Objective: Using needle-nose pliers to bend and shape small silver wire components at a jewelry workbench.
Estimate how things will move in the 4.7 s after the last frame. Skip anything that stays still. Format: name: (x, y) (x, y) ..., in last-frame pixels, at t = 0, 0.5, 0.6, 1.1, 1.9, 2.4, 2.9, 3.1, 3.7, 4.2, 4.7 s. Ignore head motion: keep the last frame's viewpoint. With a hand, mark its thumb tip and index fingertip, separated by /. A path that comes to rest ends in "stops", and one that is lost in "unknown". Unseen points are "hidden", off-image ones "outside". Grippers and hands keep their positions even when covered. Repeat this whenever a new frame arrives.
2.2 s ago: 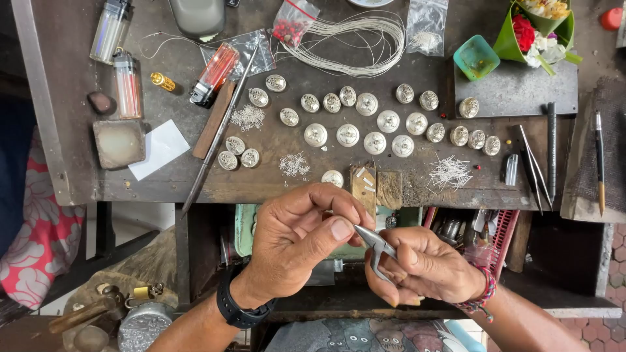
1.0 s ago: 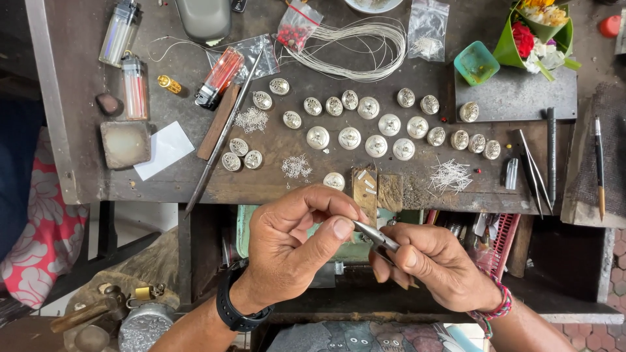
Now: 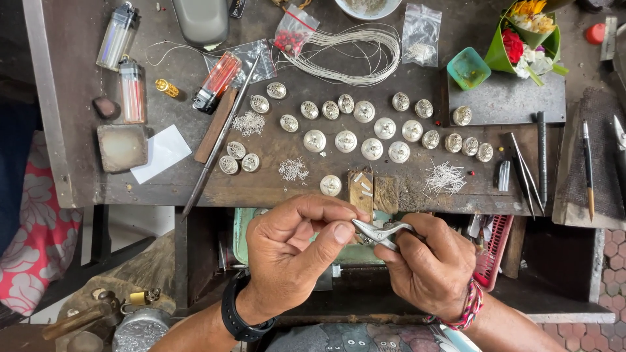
steel needle-nose pliers: (382, 237) (382, 247) (383, 247) (385, 239) (383, 237) (391, 235) (400, 242) (400, 240) (390, 240) stops
small silver wire piece: (352, 221) (353, 227) (354, 228) (355, 224) (354, 223) (356, 223) (363, 230) (363, 228) (360, 221) stops
left hand: (347, 228)/(351, 219) (349, 227)/(353, 225) (351, 229)/(357, 226) (353, 225)/(364, 220) (351, 226)/(360, 219) (355, 222)/(357, 219) (358, 228)/(374, 224) (359, 229)/(372, 222) (356, 224)/(365, 215) stops
right hand: (381, 250)/(401, 242) (406, 259)/(414, 279) (407, 258)/(420, 277) (392, 258)/(396, 243) (391, 259)/(400, 244) (413, 253)/(416, 249) (425, 256)/(429, 257) (423, 254)/(425, 257) (409, 257)/(411, 261) (401, 257)/(400, 262) (401, 258)/(403, 265)

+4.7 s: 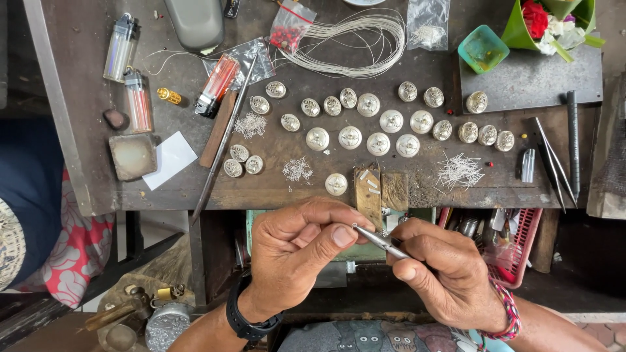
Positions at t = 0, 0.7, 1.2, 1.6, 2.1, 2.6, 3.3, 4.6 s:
steel needle-nose pliers: (387, 245) (388, 242) (379, 241) (378, 245) (380, 243) (386, 243) (383, 246) (371, 251)
left hand: (349, 231)/(356, 224) (352, 233)/(360, 217) (333, 214)/(348, 212) (336, 214)/(350, 212) (338, 215)/(352, 213) (338, 218)/(348, 209) (336, 220)/(342, 216) (331, 223)/(334, 219)
right hand: (401, 266)/(407, 270) (403, 264)/(408, 262) (399, 263)/(396, 282) (394, 261)/(392, 285) (398, 258)/(404, 279) (412, 255)/(423, 282) (409, 259)/(420, 288) (384, 271)/(389, 290)

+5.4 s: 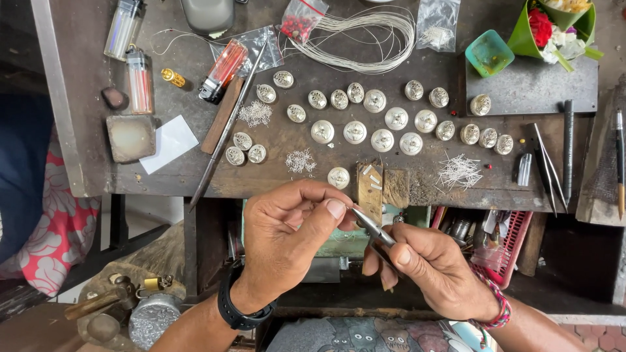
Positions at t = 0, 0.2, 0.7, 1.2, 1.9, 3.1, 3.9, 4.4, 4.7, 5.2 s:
steel needle-nose pliers: (378, 233) (377, 235) (378, 235) (377, 236) (378, 229) (378, 227) (382, 225) (381, 224) (391, 220) (410, 210)
left hand: (340, 203)/(348, 206) (342, 202)/(349, 207) (342, 202)/(349, 207) (339, 203)/(350, 206) (340, 201)/(349, 203) (342, 198)/(348, 206) (349, 199)/(357, 199) (347, 197)/(354, 197) (296, 166)/(299, 165) (285, 149)/(291, 149)
right hand: (397, 252)/(376, 272) (395, 250)/(392, 278) (395, 250)/(404, 272) (395, 252)/(390, 282) (386, 249)/(393, 245) (391, 246)/(386, 249) (393, 244)/(397, 242) (393, 243)/(397, 243) (403, 241)/(410, 241) (419, 228)/(419, 234)

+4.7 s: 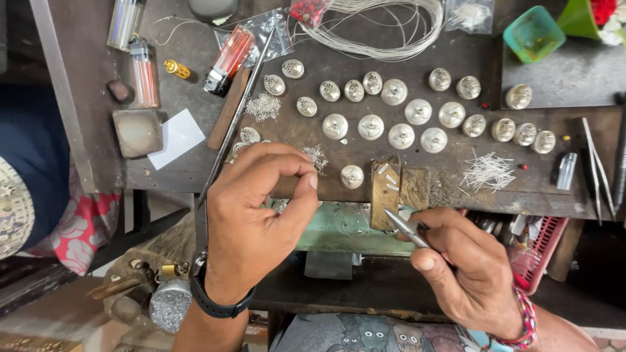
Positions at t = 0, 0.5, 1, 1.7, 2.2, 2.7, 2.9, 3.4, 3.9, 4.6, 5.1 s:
steel needle-nose pliers: (410, 232) (433, 224) (558, 232) (530, 222) (531, 236) (465, 302) (467, 315) (434, 257) (407, 256) (404, 254) (404, 253)
small silver wire piece: hidden hidden hidden (486, 192) (478, 204) (422, 282) (423, 297) (397, 264) (379, 233) (371, 232) (372, 233)
left hand: (305, 174)/(308, 174) (294, 156)/(300, 155) (432, 247)/(395, 255) (426, 235)/(391, 244) (445, 244)/(423, 238) (427, 289)/(435, 278) (424, 307)/(433, 298) (382, 261)/(391, 250) (372, 235)/(379, 228) (367, 238)/(371, 229) (364, 238)/(372, 232)
right hand: (423, 258)/(430, 255) (442, 247)/(441, 250) (578, 269)/(583, 259) (544, 251)/(586, 261) (558, 269)/(603, 287) (512, 322)/(487, 351) (513, 341)/outside (467, 282)/(461, 301) (434, 264)/(438, 289) (412, 276)/(415, 277) (415, 273)/(428, 277)

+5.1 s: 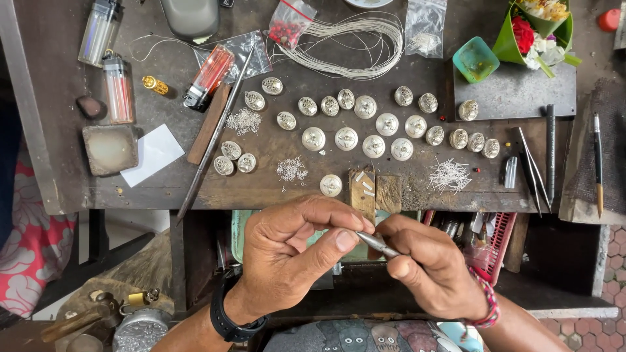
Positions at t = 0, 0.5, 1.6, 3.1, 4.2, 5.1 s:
steel needle-nose pliers: (384, 249) (388, 249) (385, 245) (386, 238) (403, 240) (400, 234)
small silver wire piece: (356, 232) (359, 234) (357, 229) (356, 223) (364, 230) (367, 218)
left hand: (351, 234)/(358, 229) (356, 237)/(357, 226) (353, 235)/(355, 229) (356, 233)/(362, 220) (362, 230)/(374, 226) (366, 219)/(374, 212)
right hand: (396, 265)/(407, 270) (410, 263)/(414, 286) (394, 263)/(396, 257) (382, 256)/(401, 242) (425, 257)/(439, 258) (419, 252)/(424, 258)

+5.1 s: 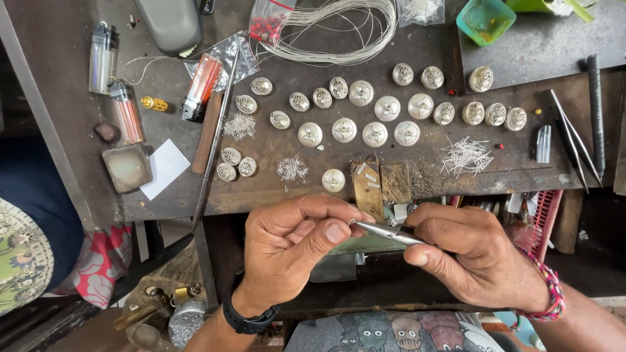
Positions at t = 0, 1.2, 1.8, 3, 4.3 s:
steel needle-nose pliers: (394, 235) (382, 238) (381, 237) (379, 230) (376, 238)
small silver wire piece: (352, 222) (343, 220) (342, 219) (337, 212) (335, 221)
left hand: (342, 228)/(355, 218) (340, 224)/(347, 218) (333, 217)/(350, 216) (327, 215)/(323, 198) (325, 220)/(307, 210)
right hand: (413, 254)/(424, 258) (393, 258)/(406, 261) (395, 257)/(413, 265) (388, 249)/(401, 250) (386, 258)/(405, 265)

